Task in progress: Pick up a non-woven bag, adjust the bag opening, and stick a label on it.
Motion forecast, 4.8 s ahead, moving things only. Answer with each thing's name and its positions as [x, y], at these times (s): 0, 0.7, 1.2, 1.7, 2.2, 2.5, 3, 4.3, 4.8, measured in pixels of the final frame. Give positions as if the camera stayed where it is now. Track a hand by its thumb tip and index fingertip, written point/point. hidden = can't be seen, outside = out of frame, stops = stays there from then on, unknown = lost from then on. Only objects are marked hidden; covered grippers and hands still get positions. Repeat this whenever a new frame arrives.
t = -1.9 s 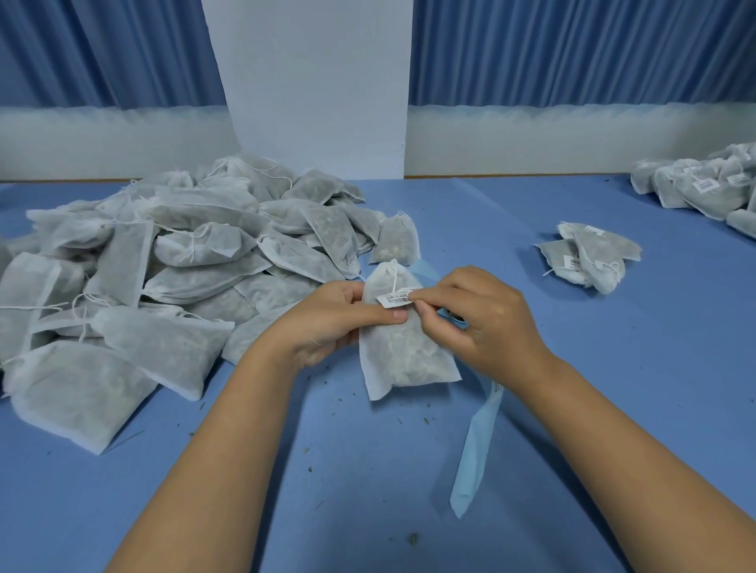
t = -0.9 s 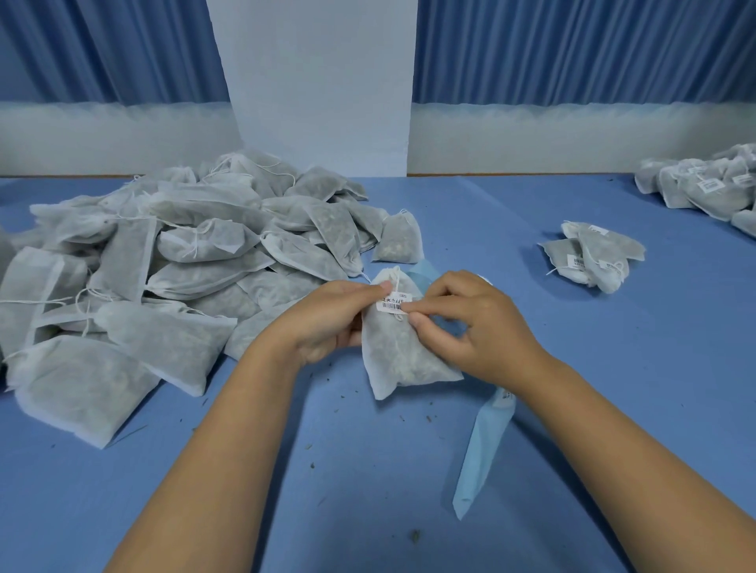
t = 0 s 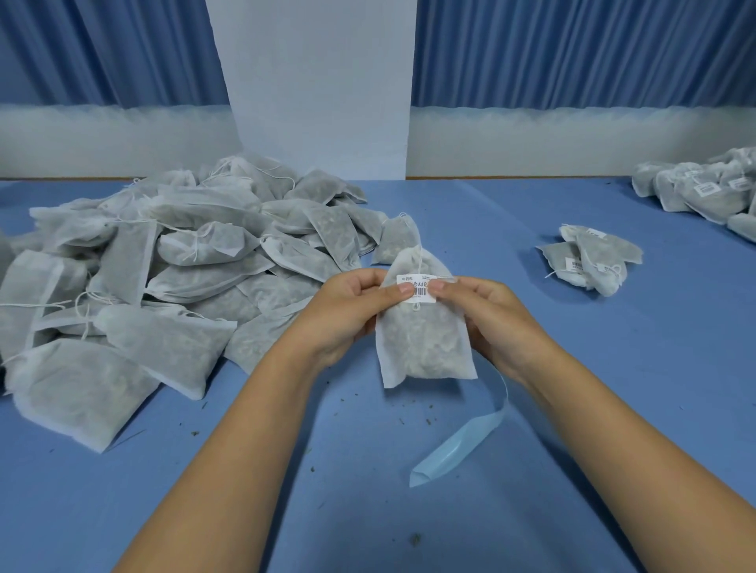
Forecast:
white non-woven drawstring bag: [423, 321] [419, 267] [592, 240] stops
white non-woven drawstring bag: [257, 337] [257, 337] [271, 334] [375, 298] [357, 348] [356, 342] [353, 364] stops
left hand: [411, 287]/[415, 287] [331, 312]/[322, 296] [355, 298]/[362, 294] [395, 290]/[411, 280] [417, 305]/[418, 319] [399, 280]/[411, 274] [421, 304]/[427, 320] [405, 305]/[405, 319] [402, 305]/[409, 311]
right hand: [424, 285]/[418, 295] [443, 281]/[438, 269] [447, 287]/[435, 272] [414, 314]/[408, 316] [437, 280]/[443, 282] [420, 311]/[410, 307] [414, 308]/[407, 269] [417, 316]/[414, 304] [412, 308]/[405, 318]

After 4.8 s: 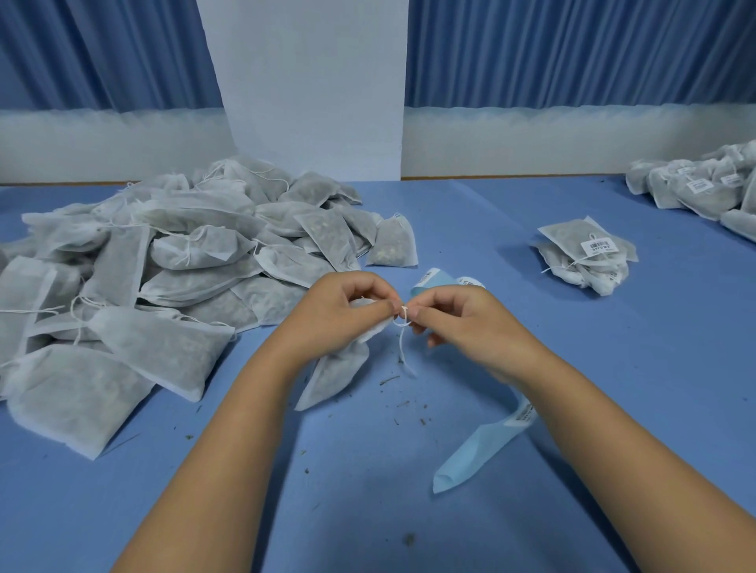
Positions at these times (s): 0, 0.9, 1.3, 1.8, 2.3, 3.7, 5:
white non-woven drawstring bag: [338, 365] [342, 363] [339, 363] [338, 372] [348, 380] [387, 321] [376, 327]
label roll with blue backing strip: [455, 284] [455, 284] [455, 284] [455, 284] [455, 284] [455, 284] [415, 297]
left hand: [395, 306]/[401, 312] [397, 306]/[401, 325] [402, 298]/[401, 316] [413, 315]/[406, 326] [406, 320]/[400, 334] [401, 260]/[397, 278] [373, 287]/[386, 291]
right hand: [404, 309]/[397, 318] [413, 317]/[405, 314] [403, 308]/[401, 314] [416, 299]/[409, 302] [444, 283]/[437, 290] [406, 300]/[404, 304] [424, 310]/[411, 301]

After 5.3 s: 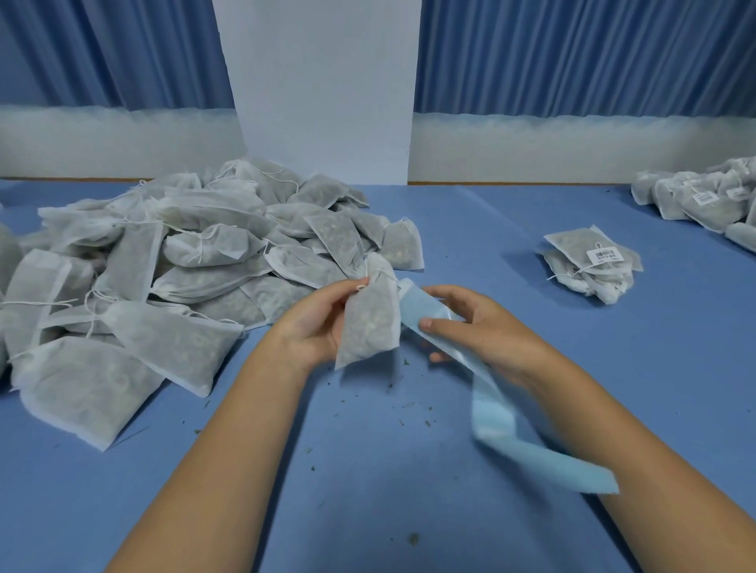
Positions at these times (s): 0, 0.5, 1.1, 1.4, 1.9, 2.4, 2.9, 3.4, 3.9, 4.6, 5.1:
white non-woven drawstring bag: [371, 317] [336, 301] [344, 310] [362, 330] [347, 323] [351, 325] [355, 328] [356, 328] [393, 355] [393, 347] [397, 354]
label roll with blue backing strip: [411, 301] [374, 286] [385, 290] [414, 317] [402, 328] [405, 330] [407, 334] [407, 331] [438, 331] [438, 331] hidden
left hand: [373, 286]/[385, 290] [339, 272]/[352, 272] [353, 277]/[367, 280] [381, 294]/[399, 299] [375, 291]/[372, 307] [378, 298]/[381, 311] [376, 304]/[380, 313] [376, 303]/[386, 313] [419, 321]/[416, 304] [410, 320]/[407, 330] [422, 325]/[419, 329]
right hand: [419, 319]/[416, 294] [441, 407]/[422, 405] [450, 323]/[439, 303] [407, 321]/[401, 298] [404, 332]/[403, 317] [405, 331]/[404, 317] [404, 340]/[408, 330] [449, 290]/[449, 288] [426, 292]/[449, 252] [428, 289]/[430, 294] [413, 310]/[421, 306]

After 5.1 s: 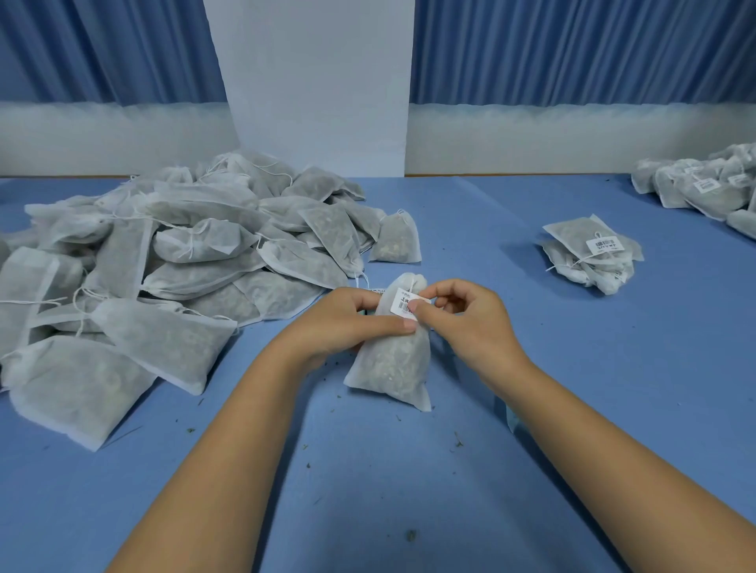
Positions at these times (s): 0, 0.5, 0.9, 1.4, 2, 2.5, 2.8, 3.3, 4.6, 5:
white non-woven drawstring bag: [395, 348] [404, 338] [392, 320] [536, 192] [517, 235] stops
white non-woven drawstring bag: [301, 262] [301, 262] [301, 262] [301, 262] [301, 262] [271, 251] [300, 292] [362, 306] [359, 317] [340, 349]
label roll with blue backing strip: hidden hidden hidden [406, 311] [387, 305] stops
left hand: [418, 318]/[416, 322] [404, 285]/[417, 303] [373, 264]/[393, 289] [393, 318]/[402, 287] [322, 288]/[327, 299] [266, 273]/[271, 290] [282, 235]/[295, 255] [371, 278]/[384, 271] [385, 284]/[392, 292] [380, 275]/[394, 270]
right hand: [409, 303]/[417, 299] [419, 292]/[413, 298] [414, 307]/[430, 294] [461, 266]/[470, 223] [334, 265]/[316, 262] [281, 252]/[289, 256] [288, 269]/[283, 269] [378, 281]/[372, 260] [425, 259]/[417, 260] [401, 297]/[395, 298]

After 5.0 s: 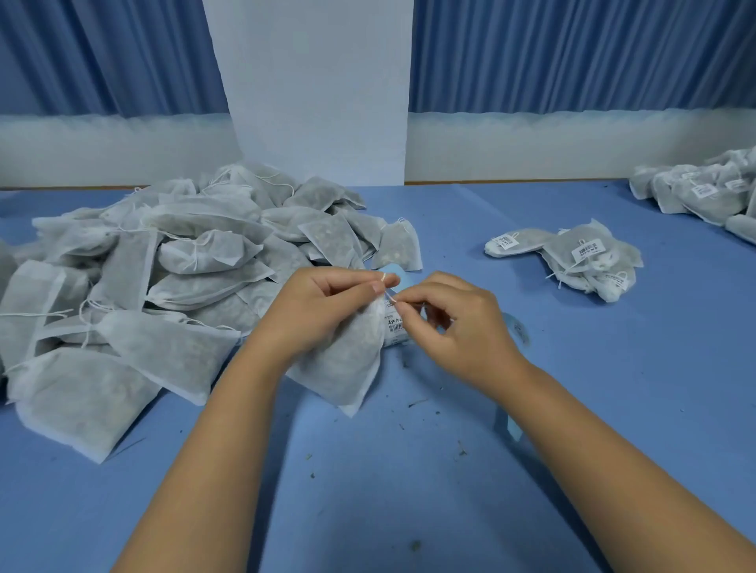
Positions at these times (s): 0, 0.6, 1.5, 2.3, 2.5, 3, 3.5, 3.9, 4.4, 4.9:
white non-woven drawstring bag: [344, 358] [346, 377] [355, 369] [350, 382] [346, 384] [346, 388] [346, 387] [340, 396] [348, 399] [356, 378]
left hand: [382, 285]/[396, 279] [391, 300]/[406, 313] [400, 301]/[408, 304] [390, 314]/[395, 321] [388, 314]/[397, 314] [391, 307]/[403, 319] [389, 303]/[402, 315] [412, 327]/[406, 318] [403, 313]/[405, 335] [394, 318]/[382, 327]
right hand: [403, 306]/[397, 307] [401, 304]/[403, 303] [411, 309]/[412, 312] [402, 316]/[394, 314] [400, 314]/[393, 324] [401, 312]/[391, 307] [395, 312]/[393, 307] [403, 303]/[401, 304] [428, 287]/[427, 292] [448, 266]/[441, 274]

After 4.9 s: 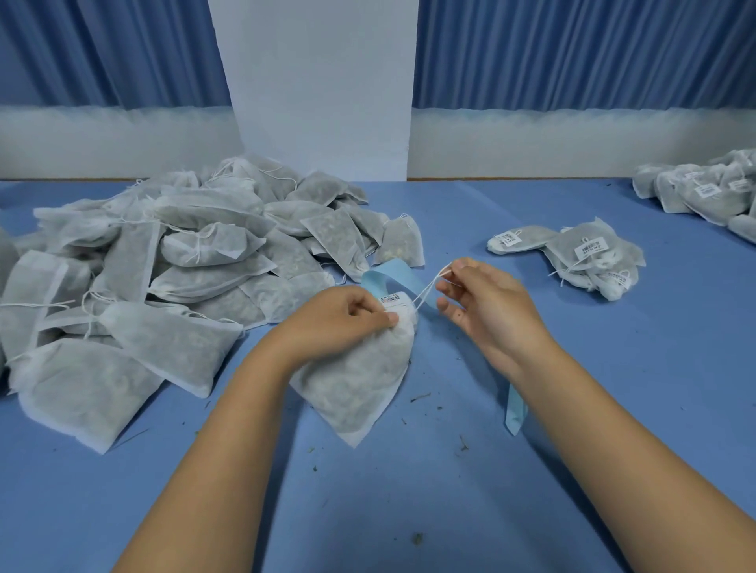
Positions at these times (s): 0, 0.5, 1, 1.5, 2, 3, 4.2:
white non-woven drawstring bag: [359, 372] [373, 317] [359, 318] [340, 313] [342, 303] [344, 308] [390, 339]
label roll with blue backing strip: [399, 300] [399, 300] [399, 300] [394, 316] [390, 322] [390, 319] [445, 360]
left hand: [398, 313]/[385, 322] [353, 252]/[351, 269] [355, 290]/[357, 293] [347, 299]/[352, 300] [354, 289]/[377, 291] [356, 296]/[379, 297] [399, 324]/[393, 325]
right hand: [452, 261]/[445, 269] [382, 310]/[383, 313] [404, 282]/[402, 283] [409, 276]/[414, 289] [400, 353]/[424, 348] [398, 319]/[395, 305] [414, 283]/[432, 245]

